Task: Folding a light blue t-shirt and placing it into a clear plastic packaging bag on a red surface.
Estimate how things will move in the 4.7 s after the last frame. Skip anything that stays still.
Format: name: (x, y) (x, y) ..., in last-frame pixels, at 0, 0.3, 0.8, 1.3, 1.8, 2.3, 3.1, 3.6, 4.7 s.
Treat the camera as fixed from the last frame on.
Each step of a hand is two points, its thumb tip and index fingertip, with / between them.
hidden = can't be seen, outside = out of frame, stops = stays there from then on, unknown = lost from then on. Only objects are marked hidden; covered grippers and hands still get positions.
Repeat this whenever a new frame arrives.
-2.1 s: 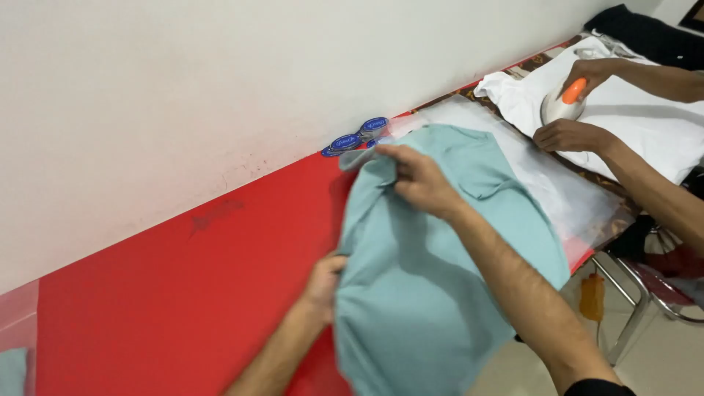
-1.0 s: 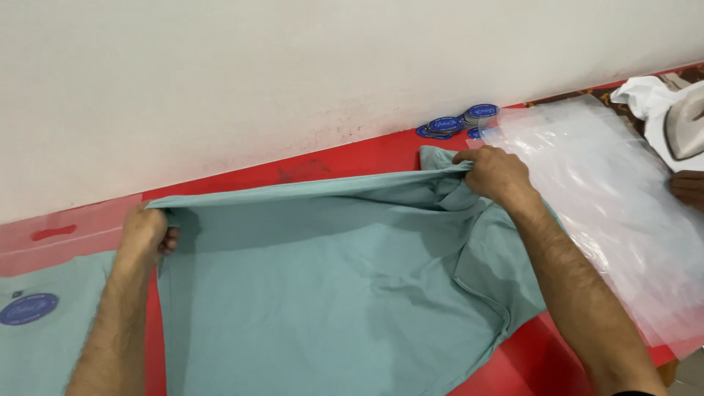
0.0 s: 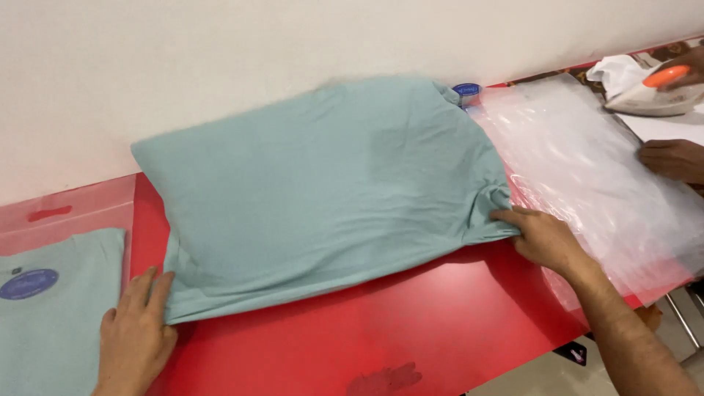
light blue t-shirt: (324, 198) (328, 221) (330, 240) (331, 232) (323, 231) (322, 231) (323, 221) (319, 218) (300, 213)
left hand: (160, 332)/(167, 274) (148, 351)/(187, 298) (215, 336)/(212, 283) (298, 186)/(281, 168) (296, 179)/(280, 162) (291, 171)/(268, 152) (484, 146)/(478, 130) (486, 146)/(471, 128) (517, 221)/(513, 200)
right hand: (529, 239)/(491, 216) (547, 260)/(515, 243) (538, 210)/(532, 211) (439, 133)/(446, 129) (438, 113)/(442, 114) (469, 108)/(473, 109) (500, 172)/(522, 182) (518, 176)/(527, 160) (556, 257)/(551, 232)

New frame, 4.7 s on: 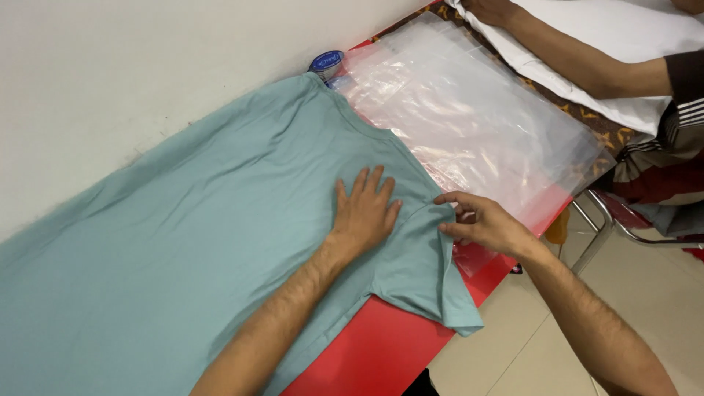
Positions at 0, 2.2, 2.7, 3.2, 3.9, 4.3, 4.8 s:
light blue t-shirt: (204, 253) (204, 253) (174, 255) (186, 261) (178, 268) (171, 259) (166, 256)
right hand: (443, 229)/(434, 203) (363, 112)/(366, 97) (410, 170)/(411, 165) (409, 160)/(416, 151) (356, 125)/(350, 126) (327, 104)/(325, 105) (328, 109)/(328, 106)

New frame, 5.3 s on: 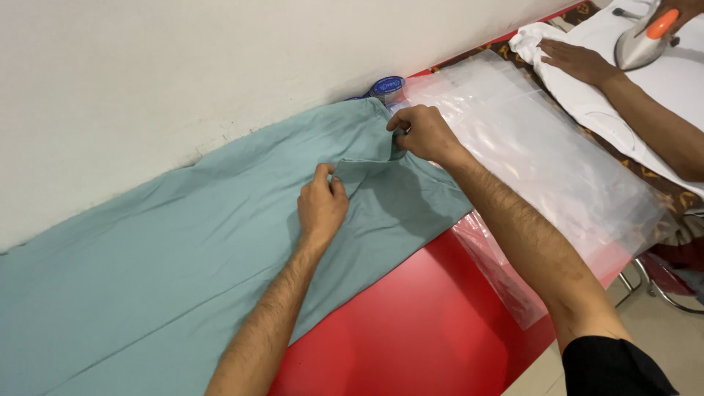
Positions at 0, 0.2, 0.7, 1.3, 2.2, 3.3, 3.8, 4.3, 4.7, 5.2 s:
light blue t-shirt: (204, 270) (203, 268) (212, 261) (223, 269) (196, 338) (196, 338) (196, 338) (167, 305) (202, 341) (209, 337)
left hand: (335, 183)/(335, 175) (350, 183)/(345, 174) (318, 170)/(320, 178) (346, 217)/(364, 207) (387, 258)/(366, 223) outside (72, 276)/(65, 249) (39, 319)/(29, 313) outside/(62, 372) (37, 377)/(36, 353)
right hand: (398, 141)/(390, 130) (385, 131)/(376, 124) (370, 127)/(358, 119) (426, 163)/(415, 155) (400, 211)/(395, 189) (388, 265)/(386, 237) (333, 148)/(322, 135) (368, 170)/(367, 155) (364, 182)/(367, 170) (352, 129)/(355, 126)

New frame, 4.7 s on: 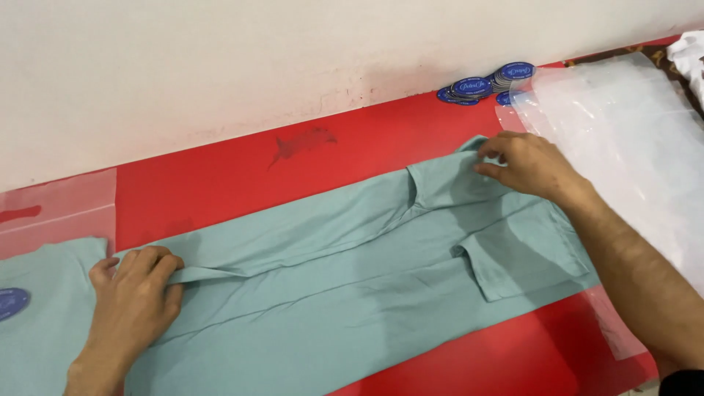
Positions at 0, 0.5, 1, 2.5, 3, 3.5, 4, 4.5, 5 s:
light blue t-shirt: (357, 280) (357, 278) (361, 287) (389, 284) (463, 261) (404, 257) (408, 254) (403, 248) (390, 264)
left hand: (170, 288)/(180, 270) (159, 269)/(161, 248) (153, 297)/(155, 280) (510, 262)/(551, 226) (523, 215)/(517, 207) (494, 253)/(493, 251) (471, 189)/(471, 178) (469, 221)/(449, 166) (436, 225)/(446, 196)
right hand: (478, 168)/(483, 156) (471, 110)/(475, 108) (581, 168)/(580, 172) (560, 275)/(554, 267) (573, 205)/(567, 192) (559, 238)/(548, 224) (524, 172)/(523, 147) (535, 175)/(538, 175) (542, 210)/(540, 201)

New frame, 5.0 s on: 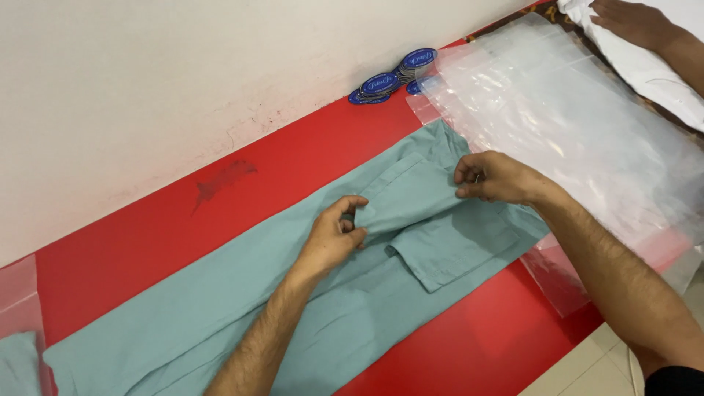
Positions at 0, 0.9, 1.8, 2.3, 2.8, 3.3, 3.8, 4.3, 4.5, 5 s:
left hand: (361, 235)/(365, 203) (372, 229)/(353, 202) (390, 214)/(368, 187) (366, 220)/(343, 190) (368, 221)/(343, 191) (368, 220)/(343, 188) (295, 253)/(277, 226) (151, 363)/(115, 340) outside/(103, 380) outside
right hand: (459, 194)/(457, 185) (438, 120)/(442, 122) (397, 172)/(404, 148) (379, 188)/(390, 149) (381, 172)/(394, 135) (383, 168)/(394, 136) (364, 195)/(363, 158) (360, 210)/(357, 173) (348, 208)/(352, 173) (87, 359)/(48, 343)

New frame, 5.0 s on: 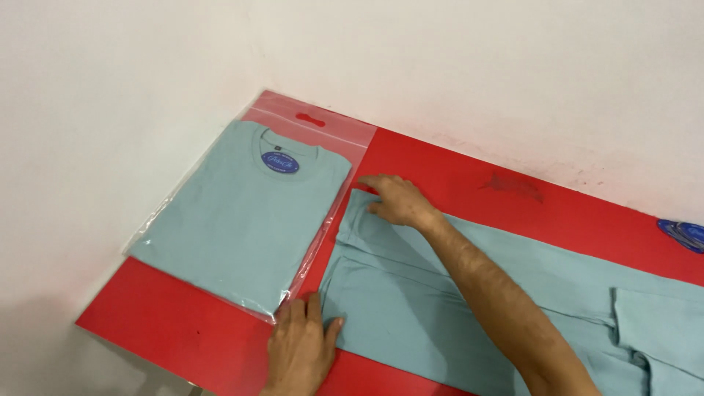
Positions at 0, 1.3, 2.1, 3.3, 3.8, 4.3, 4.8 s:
light blue t-shirt: (528, 319) (567, 332) (571, 333) (589, 343) (569, 335) (636, 357) (605, 343)
left hand: (340, 322)/(315, 294) (389, 328)/(385, 318) (408, 339)/(412, 309) (373, 338)/(377, 309) unknown
right hand: (372, 209)/(362, 181) (426, 240)/(398, 213) (394, 239)/(399, 208) (384, 241)/(375, 247) (375, 217)/(371, 215) (502, 208)/(500, 194) (689, 306)/(675, 276)

